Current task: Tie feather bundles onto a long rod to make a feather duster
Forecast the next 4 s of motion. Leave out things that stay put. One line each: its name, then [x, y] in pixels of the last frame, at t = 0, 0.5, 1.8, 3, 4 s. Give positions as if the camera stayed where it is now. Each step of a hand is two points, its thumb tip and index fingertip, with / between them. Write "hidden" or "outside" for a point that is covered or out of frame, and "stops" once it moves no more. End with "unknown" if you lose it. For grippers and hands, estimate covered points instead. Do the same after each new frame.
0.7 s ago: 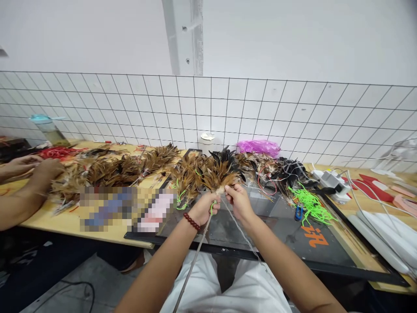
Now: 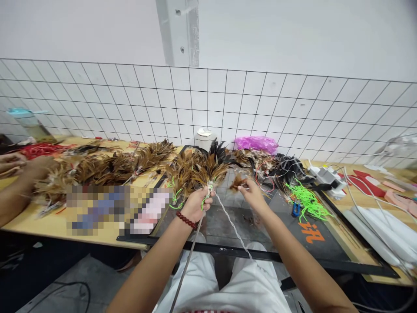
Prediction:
feather duster on a long rod: [210, 177] [202, 176] [176, 147] [194, 149] [204, 145]
white binding string: [233, 226] [240, 198] [228, 198] [249, 206] [252, 208]
small brown feather bundle: [237, 183] hidden hidden [219, 185] [219, 185]
left hand: [212, 188]/[211, 189] [205, 189]/[208, 194] [186, 150]/[190, 152] [199, 152]/[202, 151] [208, 146]/[214, 148]
right hand: [235, 186]/[238, 186] [229, 189]/[230, 195] [241, 220]/[241, 227] [272, 224]/[270, 232] [275, 220]/[270, 227]

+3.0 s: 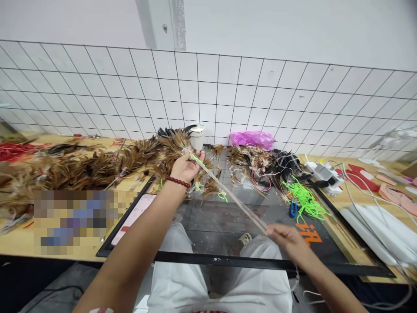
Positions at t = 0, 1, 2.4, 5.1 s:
feather duster on a long rod: [182, 150] [195, 144] [195, 135] [207, 134]
white binding string: [244, 209] [248, 210] [257, 209] [260, 189]
left hand: [189, 152]/[192, 152] [200, 145]/[205, 147] [201, 140]/[206, 144] [209, 138]/[210, 146]
right hand: [270, 232]/[267, 239] [273, 227]/[267, 233] [276, 233]/[272, 237] [286, 195]/[286, 190]

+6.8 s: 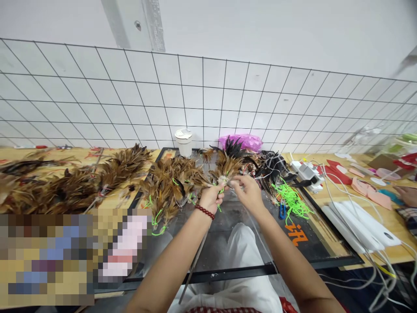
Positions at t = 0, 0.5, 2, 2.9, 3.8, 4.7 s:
feather duster on a long rod: [225, 174] [229, 171] [223, 173] [222, 178] [228, 180] [212, 179]
white binding string: [236, 193] [239, 219] [239, 219] [277, 239] hidden [240, 227]
left hand: [225, 182]/[222, 185] [223, 186]/[224, 188] [223, 184]/[219, 188] [217, 191]/[209, 198] [219, 197]/[211, 207] [210, 188]/[202, 200]

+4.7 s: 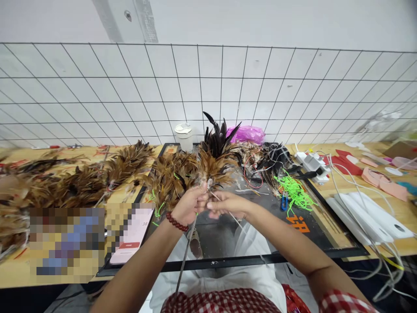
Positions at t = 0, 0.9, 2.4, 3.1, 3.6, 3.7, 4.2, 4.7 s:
feather duster on a long rod: [210, 172] [215, 185] [199, 182] [192, 179] [182, 173] [175, 171] [173, 169] [195, 177]
white binding string: [235, 219] hidden [222, 230] [232, 213] [200, 210] [210, 193] [186, 220] [201, 210]
left hand: [208, 182]/[201, 193] [210, 201]/[216, 206] [196, 188]/[203, 198] [187, 188]/[184, 198] [179, 185]/[171, 195] [174, 186]/[165, 198] [173, 187]/[162, 202] [184, 185]/[178, 201]

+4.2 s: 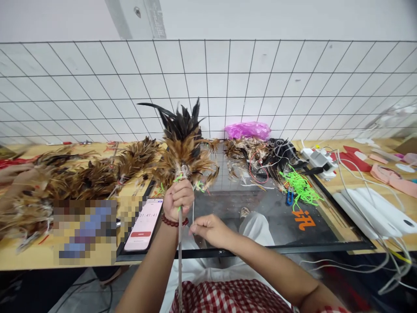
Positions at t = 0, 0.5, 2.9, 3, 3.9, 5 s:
feather duster on a long rod: [182, 163] [203, 170] [210, 217] [208, 192] [197, 173] [211, 165]
white binding string: [194, 213] [206, 205] [273, 219] [268, 219] [220, 224] [237, 206]
left hand: [182, 180]/[172, 194] [193, 177]/[187, 193] [187, 214]/[185, 218] [186, 198]/[182, 208] [195, 182]/[194, 191] [214, 178]/[209, 184]
right hand: [193, 225]/[191, 233] [221, 214]/[220, 223] [260, 193]/[258, 196] unknown

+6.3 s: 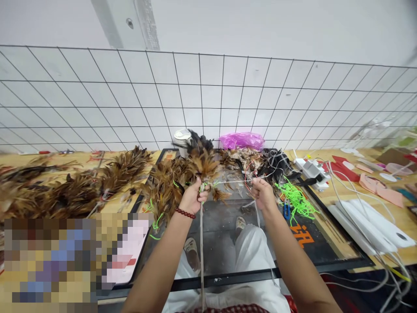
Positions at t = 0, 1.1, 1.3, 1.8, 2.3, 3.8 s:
feather duster on a long rod: [202, 171] [208, 178] [210, 177] [219, 179] [210, 178] [207, 174]
white binding string: [241, 182] [225, 219] [225, 219] [225, 219] [225, 219] [227, 187]
small brown feather bundle: hidden [240, 182] [234, 185] [227, 180] [229, 188] [226, 195]
left hand: [202, 178]/[204, 185] [210, 183]/[215, 191] [205, 180]/[216, 191] [220, 192]/[223, 197] [216, 197]/[214, 191] [207, 182]/[207, 189]
right hand: [252, 180]/[253, 184] [227, 184]/[229, 186] [226, 190]/[228, 190] [219, 185]/[222, 192] [225, 190]/[228, 188] [239, 181]/[239, 185]

